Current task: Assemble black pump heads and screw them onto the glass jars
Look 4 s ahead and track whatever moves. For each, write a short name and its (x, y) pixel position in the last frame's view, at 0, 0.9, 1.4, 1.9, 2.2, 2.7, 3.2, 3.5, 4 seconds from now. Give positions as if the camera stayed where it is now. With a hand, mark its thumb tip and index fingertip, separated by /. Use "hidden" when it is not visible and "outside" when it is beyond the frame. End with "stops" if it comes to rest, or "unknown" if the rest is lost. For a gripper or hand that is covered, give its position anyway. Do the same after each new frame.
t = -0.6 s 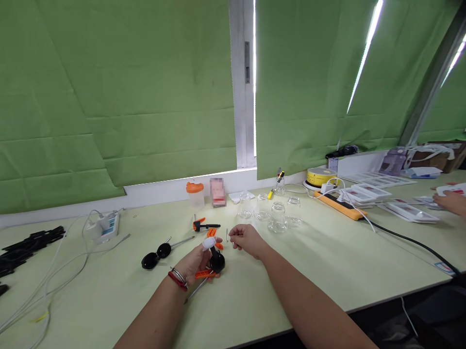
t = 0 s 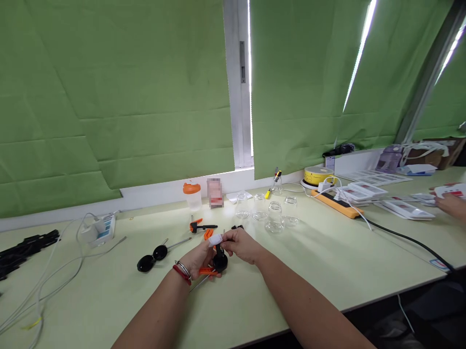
black pump head with orange lever and spout: (220, 261) (220, 261) (220, 262) (222, 258) (224, 249) stops
left hand: (221, 235)/(231, 252) (222, 234)/(229, 250) (224, 236)/(228, 251) (228, 237)/(229, 249) (231, 236)/(235, 239) stops
right hand: (222, 246)/(219, 248) (221, 252)/(222, 249) (221, 255)/(223, 250) (226, 254)/(226, 249) (227, 248)/(228, 245) (224, 248)/(223, 243) (224, 248)/(226, 244) (224, 246)/(227, 243) (224, 249)/(224, 245)

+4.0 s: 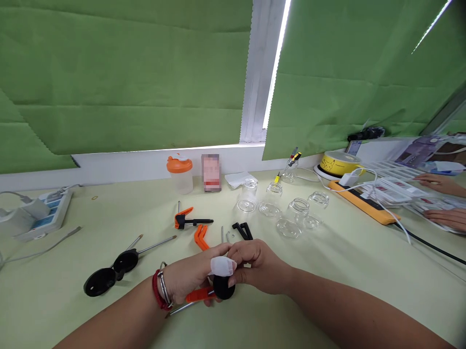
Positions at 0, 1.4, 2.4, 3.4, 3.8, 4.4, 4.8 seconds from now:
right hand: (228, 288)/(226, 279) (230, 287)/(228, 272) stops

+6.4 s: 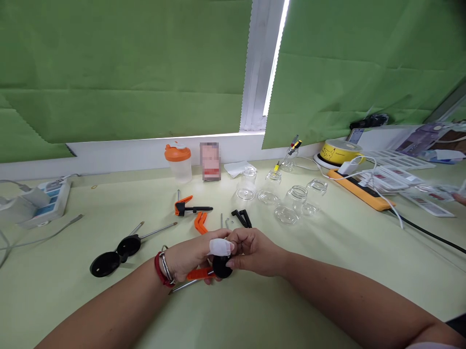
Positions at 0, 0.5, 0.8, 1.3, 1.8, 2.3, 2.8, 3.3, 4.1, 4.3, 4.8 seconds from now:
black pump head with orange lever and spout: (222, 267) (222, 266) (222, 266) (222, 266) (221, 266) (222, 266) (221, 266) (221, 267) (213, 231) (209, 251) (146, 202)
left hand: (236, 249)/(240, 245) (237, 249)/(242, 244) (237, 249)/(242, 244) (237, 248)/(242, 244) (237, 246)/(242, 243) (235, 245)/(241, 245) (235, 246)/(238, 250) (231, 247)/(235, 253) (205, 220)/(217, 203) (225, 261)/(230, 238) (157, 187)/(155, 189)
right hand: (230, 269)/(232, 253) (230, 269)/(233, 255) (230, 270)/(232, 255) (230, 268)/(233, 253) (230, 269)/(229, 253) (231, 268)/(229, 255) (231, 263)/(228, 254) (230, 263)/(226, 254) (238, 222)/(241, 227) (234, 234)/(238, 241) (236, 223)/(232, 220)

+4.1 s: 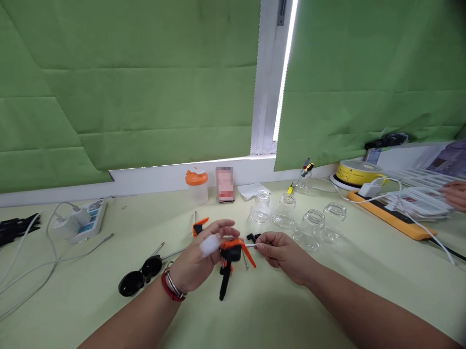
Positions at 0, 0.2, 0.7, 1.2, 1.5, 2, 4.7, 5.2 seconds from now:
black pump head with orange lever and spout: (232, 253) (229, 274) (171, 222) (172, 229) (172, 229) stops
black pump head with metal tube: (151, 266) (151, 266) (151, 266) (151, 266) (151, 266) (151, 266) (189, 287) (202, 300)
orange pump lever: (222, 246) (222, 246) (222, 246) (222, 246) (222, 246) (222, 246) (229, 268) (235, 257)
left hand: (226, 242)/(235, 226) (244, 286)/(248, 261) (181, 209)/(180, 211) (182, 223)/(177, 216) (182, 226)/(176, 216) (185, 227)/(181, 218) (186, 294)/(199, 283) (188, 315)/(202, 310)
right hand: (255, 245)/(259, 251) (252, 258)/(256, 266) (253, 247)/(249, 243) (253, 249)/(249, 247) (255, 245)/(252, 243) (262, 236)/(261, 234) (246, 277)/(241, 278) (250, 262)/(248, 268)

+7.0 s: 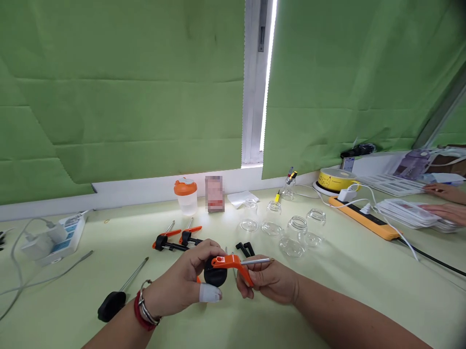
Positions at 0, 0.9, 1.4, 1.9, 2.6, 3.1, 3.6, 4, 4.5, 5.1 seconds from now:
black pump head with metal tube: (215, 272) (210, 271) (196, 250) (199, 251) (205, 254) (224, 270) (237, 285) (236, 284) (233, 285) (225, 269)
orange pump lever: (235, 264) (227, 267) (208, 240) (211, 242) (217, 244) (231, 260) (245, 273) (234, 274) (233, 264) (231, 254)
thin metal bolt: (233, 263) (233, 263) (233, 263) (236, 268) (241, 276) (241, 273) (242, 268) hidden hidden hidden
left hand: (222, 300)/(229, 265) (212, 253)/(224, 254) (197, 233)/(204, 238) (200, 235)/(205, 243) (205, 237)/(213, 242) (222, 252)/(233, 250) (235, 262)/(246, 267) (233, 263)/(241, 274) (232, 269)/(244, 269) (233, 267)/(235, 265)
right hand: (249, 274)/(246, 285) (239, 269)/(237, 276) (251, 248)/(245, 250) unknown

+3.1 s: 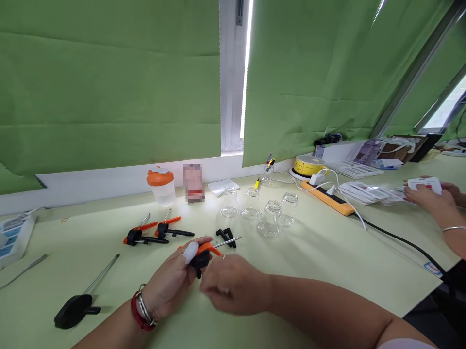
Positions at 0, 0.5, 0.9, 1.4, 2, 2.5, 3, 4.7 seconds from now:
black pump head with metal tube: (200, 259) (213, 271) (211, 270) (210, 272) (202, 258) (188, 247) (187, 247) hidden
orange pump lever: (208, 248) (221, 259) (210, 261) (209, 252) (208, 243) (192, 229) (193, 227) hidden
black L-shaped spout: (230, 237) (230, 237) (230, 237) (230, 237) (227, 233) (236, 231) (219, 252) (214, 273)
left hand: (198, 241)/(210, 239) (211, 249)/(222, 253) (209, 250)/(217, 260) (208, 257)/(221, 255) (209, 255)/(212, 253) (193, 236)/(195, 236) (194, 235)/(196, 237) unknown
right hand: (211, 291)/(203, 296) (214, 242)/(214, 237) (212, 254)/(207, 258) (215, 277)/(203, 271) (225, 240)/(223, 237) (237, 233)/(238, 234) (218, 255)/(213, 257) (209, 265)/(204, 259)

